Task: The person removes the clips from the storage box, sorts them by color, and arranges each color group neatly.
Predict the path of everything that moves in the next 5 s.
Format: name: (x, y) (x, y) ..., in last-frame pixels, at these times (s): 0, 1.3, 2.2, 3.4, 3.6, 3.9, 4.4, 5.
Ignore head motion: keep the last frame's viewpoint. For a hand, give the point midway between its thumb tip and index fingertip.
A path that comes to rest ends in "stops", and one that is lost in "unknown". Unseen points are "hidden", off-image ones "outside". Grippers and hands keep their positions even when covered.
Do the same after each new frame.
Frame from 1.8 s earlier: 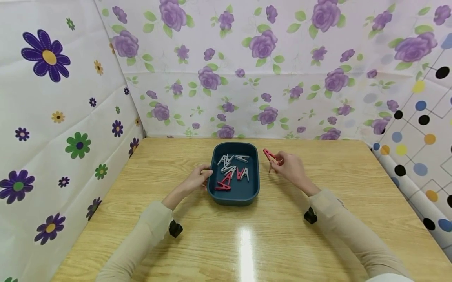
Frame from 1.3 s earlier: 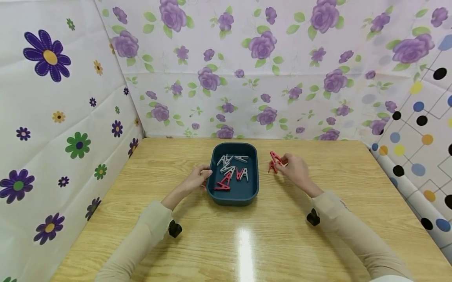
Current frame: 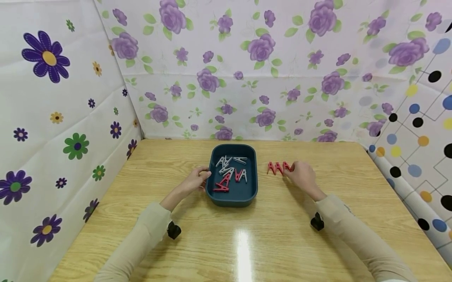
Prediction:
right hand: (284, 173) (285, 167) (273, 159) (253, 157) (249, 158) (246, 160) (242, 161) (236, 168)

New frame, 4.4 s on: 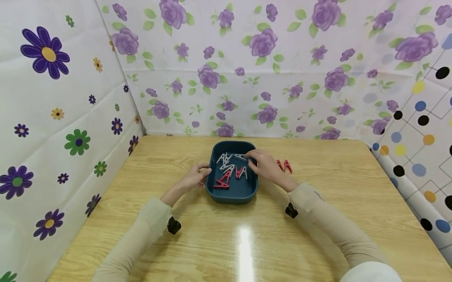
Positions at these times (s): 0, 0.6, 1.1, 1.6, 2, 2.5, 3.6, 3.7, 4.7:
red clothespin: (238, 173) (238, 173) (238, 173) (236, 173) (236, 172) (236, 168) (239, 157) (240, 156) (252, 152)
right hand: (243, 158) (237, 165) (234, 168) (235, 171) (236, 170) (235, 167) (239, 159) (240, 158) (251, 154)

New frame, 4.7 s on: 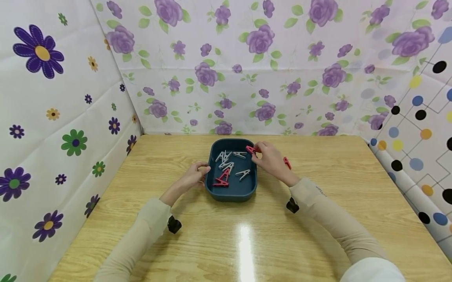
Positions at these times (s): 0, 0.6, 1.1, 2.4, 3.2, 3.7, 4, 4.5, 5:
red clothespin: (251, 150) (257, 149) (264, 151) (282, 155) (289, 157) (294, 159) stops
right hand: (250, 152) (256, 152) (263, 154) (280, 159) (287, 163) stops

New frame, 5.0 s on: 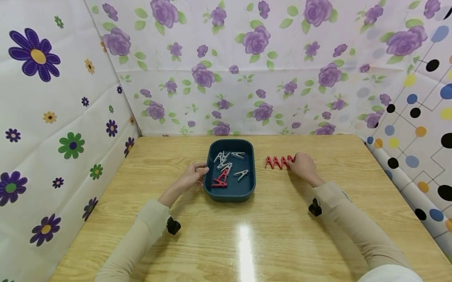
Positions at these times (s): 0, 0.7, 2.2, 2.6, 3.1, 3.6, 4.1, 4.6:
right hand: (288, 164) (288, 164) (268, 149) (260, 149) (245, 157) (236, 166) (227, 172) (220, 176)

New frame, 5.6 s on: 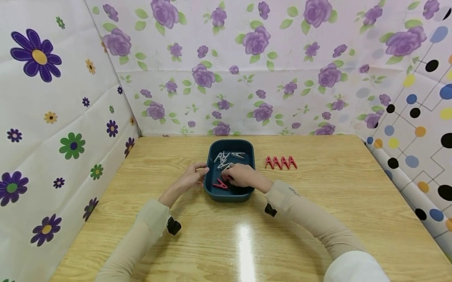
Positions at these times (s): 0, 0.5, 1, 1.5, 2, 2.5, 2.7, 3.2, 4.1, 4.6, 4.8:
red clothespin: (228, 178) (230, 171) (236, 162) (243, 153) (254, 149) (268, 151) (272, 153) (280, 155) (289, 157) (295, 157) (298, 158)
right hand: (225, 180) (227, 168) (236, 163) (242, 155) (252, 152) (263, 153) (267, 155) (276, 157) (283, 160) (290, 160) (293, 163)

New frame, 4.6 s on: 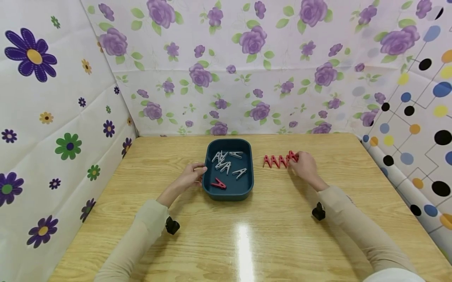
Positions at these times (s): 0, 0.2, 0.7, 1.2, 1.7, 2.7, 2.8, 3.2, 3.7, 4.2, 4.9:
right hand: (288, 158) (290, 161) (292, 164) (295, 159) (293, 157) (273, 151) (270, 152) (259, 155) (248, 161) (236, 169) (226, 179)

